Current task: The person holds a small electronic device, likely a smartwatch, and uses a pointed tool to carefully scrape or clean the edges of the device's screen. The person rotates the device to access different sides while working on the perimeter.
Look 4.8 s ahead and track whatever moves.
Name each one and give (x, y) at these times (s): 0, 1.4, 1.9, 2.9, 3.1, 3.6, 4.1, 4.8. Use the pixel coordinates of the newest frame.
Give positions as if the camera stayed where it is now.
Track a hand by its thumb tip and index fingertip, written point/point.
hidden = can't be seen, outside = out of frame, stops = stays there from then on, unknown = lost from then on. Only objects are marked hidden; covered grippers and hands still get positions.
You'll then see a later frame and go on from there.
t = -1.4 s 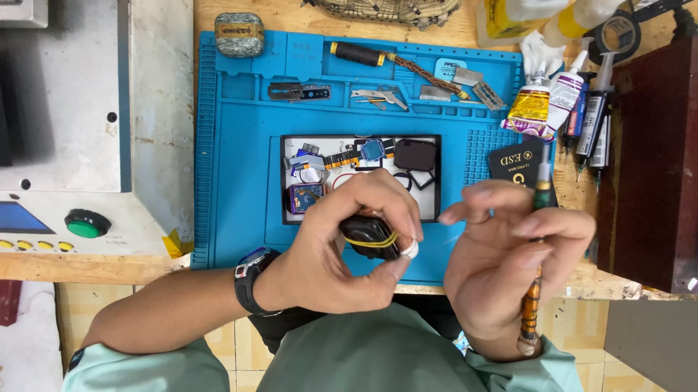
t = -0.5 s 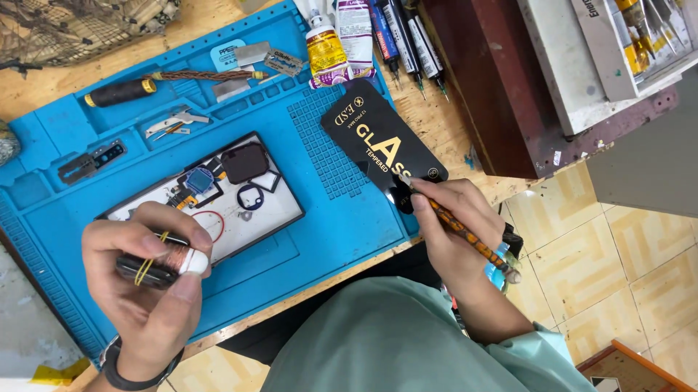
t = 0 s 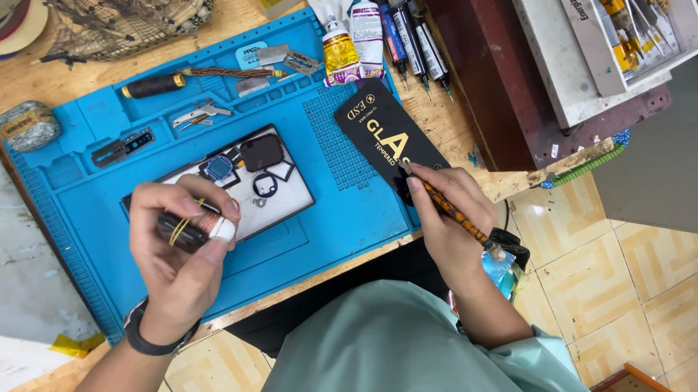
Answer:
smartwatch bundle with copper and white parts and yellow rubber band: (194, 228) (53, 312) (98, 317) (120, 319) (119, 319) (110, 324) (105, 320) (118, 297)
scraper knife with orange patterned handle: (449, 209) (334, 329) (329, 323) (326, 339) (321, 342) (324, 336) (315, 325) (300, 253)
left hand: (223, 237)/(192, 215) (107, 309)/(56, 288) (113, 350)/(100, 293) (142, 346)/(114, 277) (142, 347)/(113, 278) (134, 354)/(103, 283) (113, 354)/(111, 277) (98, 328)/(152, 252)
right hand: (411, 176)/(413, 167) (283, 355)/(259, 277) (291, 333)/(272, 284) (284, 328)/(261, 300) (281, 332)/(259, 302) (281, 326)/(256, 297) (310, 337)/(280, 276) (251, 272)/(287, 226)

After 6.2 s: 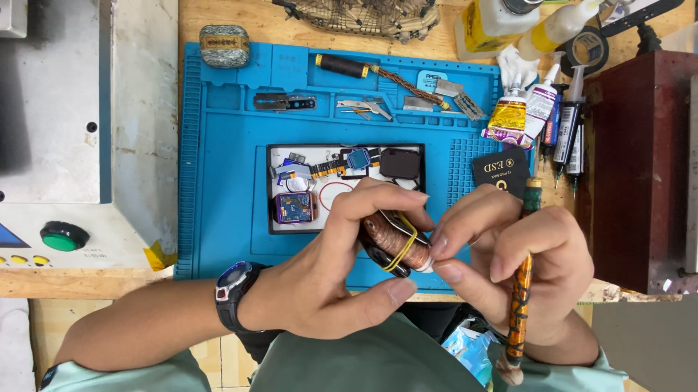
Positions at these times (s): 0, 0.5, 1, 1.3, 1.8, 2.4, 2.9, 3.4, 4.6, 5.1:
smartwatch bundle with copper and white parts and yellow rubber band: (396, 242) (393, 247) (390, 247) (388, 245) (382, 246) (378, 243) (387, 234) (397, 245) (390, 260) (335, 288)
scraper knife with orange patterned handle: (522, 278) (515, 272) (509, 267) (503, 267) (497, 269) (536, 246) (658, 306) (562, 300) (548, 297) (623, 329)
left hand: (405, 282)/(411, 202) (410, 276)/(416, 233) (412, 273)/(416, 236) (406, 267)/(409, 236) (403, 265)/(405, 239) (395, 264)/(402, 233) (408, 251)/(393, 217) (412, 262)/(401, 231) (406, 278)/(398, 246) (362, 303)/(352, 274)
right hand: (447, 267)/(503, 268) (441, 266)/(495, 263) (438, 265)/(487, 258) (433, 264)/(482, 260) (427, 269)/(468, 260) (522, 230)/(499, 202) (614, 247)/(620, 246) (534, 262)/(536, 253) (523, 258)/(528, 251) (548, 326)/(531, 286)

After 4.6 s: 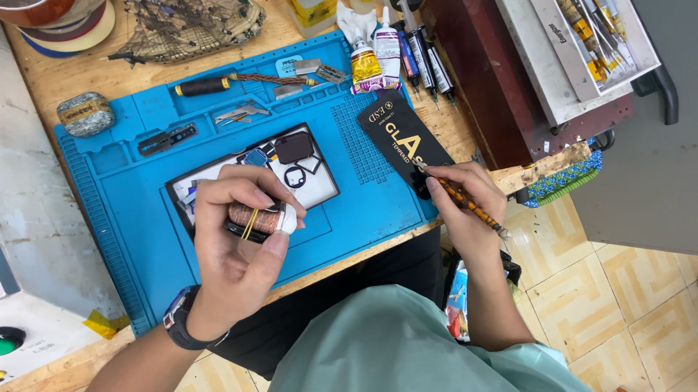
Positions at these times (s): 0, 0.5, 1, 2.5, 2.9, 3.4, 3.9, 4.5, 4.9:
smartwatch bundle with copper and white parts and yellow rubber band: (258, 221) (192, 257) (201, 257) (213, 263) (212, 263) (248, 238) (259, 237) stops
scraper knife with orange patterned handle: (460, 200) (440, 187) (370, 217) (368, 240) (366, 243) (362, 181) (356, 182) (354, 187) (353, 189)
left hand: (280, 229)/(262, 206) (221, 260)/(196, 240) (238, 258)/(201, 244) (247, 261)/(214, 248) (247, 261)/(214, 248) (283, 241)/(259, 224) (288, 245)/(270, 227) (287, 246)/(269, 227) (283, 251)/(268, 229)
right hand: (429, 178)/(429, 170) (401, 215)/(376, 189) (331, 239)/(315, 226) (328, 258)/(317, 248) (328, 259)/(319, 248) (320, 225)/(341, 182) (310, 227)/(338, 191) (307, 226)/(334, 196) (307, 227)/(331, 202)

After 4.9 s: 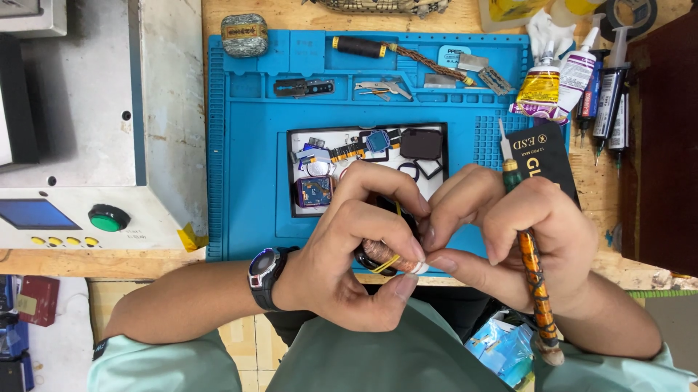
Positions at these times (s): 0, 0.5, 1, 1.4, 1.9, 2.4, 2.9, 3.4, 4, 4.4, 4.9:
smartwatch bundle with copper and white parts and yellow rubber band: (389, 250) (388, 250) (385, 248) (383, 234) (385, 231) (390, 222) (396, 195) (424, 180) (412, 143) (419, 151) (422, 157)
scraper knife with orange patterned handle: (529, 248) (526, 250) (524, 250) (520, 246) (522, 243) (573, 211) (509, 208) (541, 199) outside (608, 287) (611, 276)
left hand: (411, 275)/(412, 250) (412, 273)/(412, 247) (406, 272)/(408, 239) (408, 263)/(406, 224) (419, 266)/(407, 222) (427, 247)/(409, 218) (415, 234)/(408, 203) (428, 215)/(446, 145) (404, 167)/(398, 111) (416, 177)/(412, 131) (421, 190)/(416, 124)
right hand: (443, 259)/(495, 252) (441, 263)/(491, 255) (434, 262)/(488, 252) (436, 254)/(480, 245) (435, 248)/(480, 239) (524, 170)/(526, 158) (449, 190)/(399, 154) (454, 187)/(429, 152) outside (579, 241)/(586, 231) (578, 228)/(574, 221)

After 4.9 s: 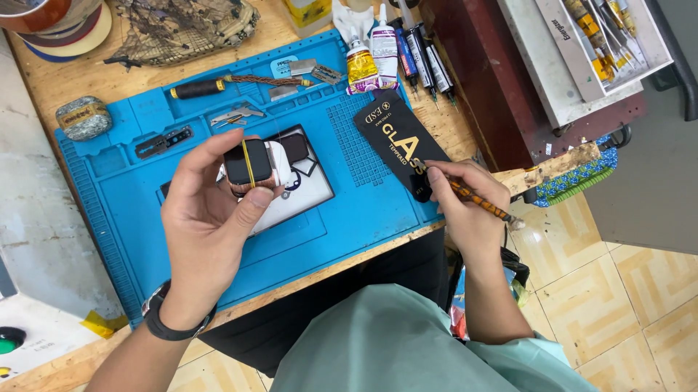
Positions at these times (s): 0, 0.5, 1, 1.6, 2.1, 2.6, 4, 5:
smartwatch bundle with copper and white parts and yellow rubber band: (254, 166) (264, 184) (236, 225) (233, 220) (231, 224) (227, 222) (247, 211) (256, 219)
scraper knife with orange patterned handle: (469, 195) (469, 189) (486, 128) (389, 225) (375, 245) (382, 247) (351, 177) (344, 184)
left hand: (268, 192)/(235, 141) (278, 213)/(249, 155) (256, 256)/(226, 193) (263, 241)/(224, 185) (258, 245)/(223, 190) (256, 243)/(214, 184) (271, 236)/(243, 167) (279, 240)/(254, 182)
right hand: (431, 168)/(427, 164) (432, 166)/(427, 164) (438, 130)/(423, 106) (355, 257)/(329, 229) (328, 266)/(307, 237) (330, 261)/(314, 235) (312, 214)/(329, 175) (302, 218)/(325, 188)

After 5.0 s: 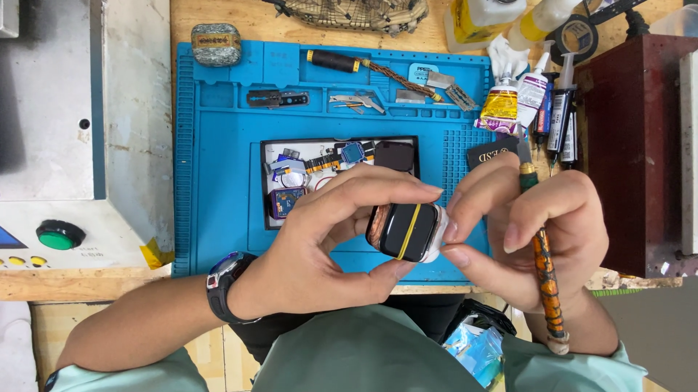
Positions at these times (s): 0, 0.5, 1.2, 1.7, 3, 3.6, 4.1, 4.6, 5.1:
smartwatch bundle with copper and white parts and yellow rubber band: (405, 231) (405, 234) (398, 234) (395, 232) (397, 201) (395, 202) (397, 208) (400, 218) (390, 235)
scraper knife with orange patterned handle: (540, 243) (536, 243) (523, 245) (519, 246) (595, 298) (565, 282) (550, 280) (548, 280) (636, 297)
left hand: (413, 260)/(428, 196) (414, 270)/(427, 198) (409, 264)/(417, 207) (404, 260)/(416, 209) (402, 227)/(410, 178) (400, 229)/(406, 180) (403, 232)/(410, 185) (405, 246)/(414, 194) (395, 264)/(411, 216)
right hand: (456, 251)/(516, 238) (451, 248)/(513, 235) (439, 248)/(495, 241) (434, 249)/(489, 245) (565, 250)/(574, 242) (538, 237)/(539, 237) (519, 239)/(524, 232) (521, 239)/(524, 235) (588, 262)/(577, 248)

